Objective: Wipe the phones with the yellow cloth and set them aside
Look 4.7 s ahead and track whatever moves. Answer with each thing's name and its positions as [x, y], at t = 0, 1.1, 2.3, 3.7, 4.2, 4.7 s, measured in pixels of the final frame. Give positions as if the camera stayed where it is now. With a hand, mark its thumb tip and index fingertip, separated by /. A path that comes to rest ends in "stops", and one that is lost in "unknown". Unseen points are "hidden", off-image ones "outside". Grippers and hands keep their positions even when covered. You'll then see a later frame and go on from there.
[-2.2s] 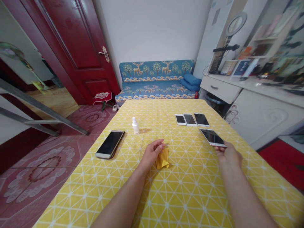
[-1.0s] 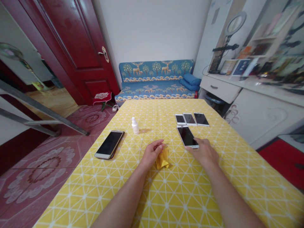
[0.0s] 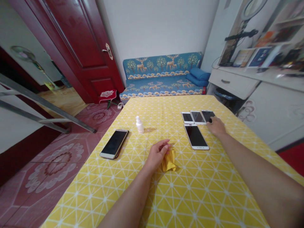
gold smartphone: [115, 143] [110, 147] [115, 130] [165, 139] [170, 149] [175, 161]
yellow cloth: [169, 161] [164, 158] [169, 154] [160, 152] [175, 138] [183, 136]
left hand: [171, 145]/[170, 140] [126, 135]/[125, 129] [128, 132]/[110, 126] [158, 141]/[167, 143] [163, 143]/[173, 145] [172, 153]/[181, 147]
right hand: [208, 122]/[210, 118] [161, 163]/[158, 157] [172, 153]/[167, 150] [166, 157]/[158, 156] [180, 144]/[172, 137] [187, 142]/[181, 132]

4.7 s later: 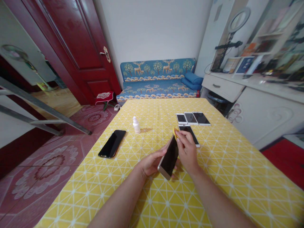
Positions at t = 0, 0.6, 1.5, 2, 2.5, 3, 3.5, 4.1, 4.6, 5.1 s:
gold smartphone: [169, 157] [166, 145] [155, 141] [162, 151] [163, 152] [159, 154] [158, 144] [154, 146] [162, 153] [151, 136]
yellow cloth: [176, 134] [163, 145] [163, 146] [171, 138] [177, 139] [172, 142] [154, 153] [159, 149] [175, 140] [164, 153]
left hand: [166, 149]/[175, 144] [165, 151]/[168, 142] [151, 138]/[158, 134] [162, 144]/[165, 140] [162, 148]/[171, 151] [160, 142]/[174, 150] [153, 139]/[165, 144] [149, 138]/[159, 138] [160, 144]/[169, 144] [147, 135]/[146, 130]
right hand: [179, 139]/[174, 130] [171, 151]/[162, 148] [171, 151]/[163, 149] [176, 146]/[171, 139] [180, 141]/[177, 135] [175, 142]/[171, 135] [160, 158]/[151, 152] [166, 152]/[158, 149] [178, 140]/[173, 136] [169, 146]/[166, 145]

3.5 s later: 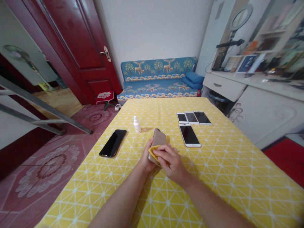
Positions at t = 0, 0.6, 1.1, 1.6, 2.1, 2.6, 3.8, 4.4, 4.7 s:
gold smartphone: [158, 143] [154, 145] [162, 152] [152, 135] [159, 137] [160, 146] [212, 134] [204, 136] [203, 136]
yellow cloth: [154, 153] [159, 148] [176, 140] [165, 153] stops
left hand: [154, 139]/[165, 144] [149, 137]/[160, 138] [161, 143]/[170, 144] [147, 135]/[147, 130] [156, 139]/[159, 137] [157, 143]/[159, 137] [156, 139]/[157, 133] stops
right hand: [160, 157]/[152, 152] [166, 152]/[158, 148] [178, 140]/[174, 135] [170, 146]/[166, 145] [176, 138]/[168, 144] [167, 150]/[162, 152] [221, 136]/[223, 137] [211, 139]/[213, 140] [206, 137]/[211, 134]

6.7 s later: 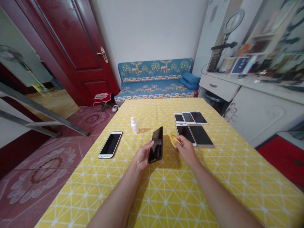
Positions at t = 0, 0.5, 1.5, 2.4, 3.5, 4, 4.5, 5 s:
black smartphone: [156, 144] [160, 143] [166, 150] [165, 147] [158, 139] [165, 149] [164, 153] [163, 152]
yellow cloth: [174, 140] [165, 140] [176, 136] [159, 144] [164, 140] [178, 134] [177, 136] [176, 136]
left hand: [155, 142]/[158, 140] [154, 139]/[161, 138] [163, 146]/[171, 143] [163, 145]/[167, 149] [154, 140]/[156, 133] [162, 145]/[166, 138] [162, 148]/[169, 145] [161, 145]/[175, 153]
right hand: [174, 141]/[172, 140] [170, 144]/[165, 141] [175, 139]/[174, 132] [166, 150]/[159, 145] [171, 147]/[166, 140] [181, 141]/[179, 133] [179, 138]/[176, 136] [176, 140]/[174, 133]

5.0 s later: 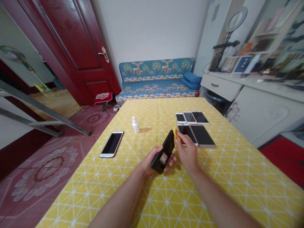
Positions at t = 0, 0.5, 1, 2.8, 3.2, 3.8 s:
black smartphone: [164, 152] [162, 149] [154, 142] [216, 128] [215, 131] [214, 134]
yellow cloth: [177, 136] [163, 143] [153, 154] [169, 150] stops
left hand: [162, 145]/[176, 153] [160, 141]/[165, 144] [148, 138]/[162, 140] [160, 140]/[159, 134] [160, 140]/[160, 135] [161, 141]/[162, 137]
right hand: [177, 139]/[176, 133] [164, 149]/[160, 143] [159, 160]/[153, 158] [225, 135]/[223, 132] unknown

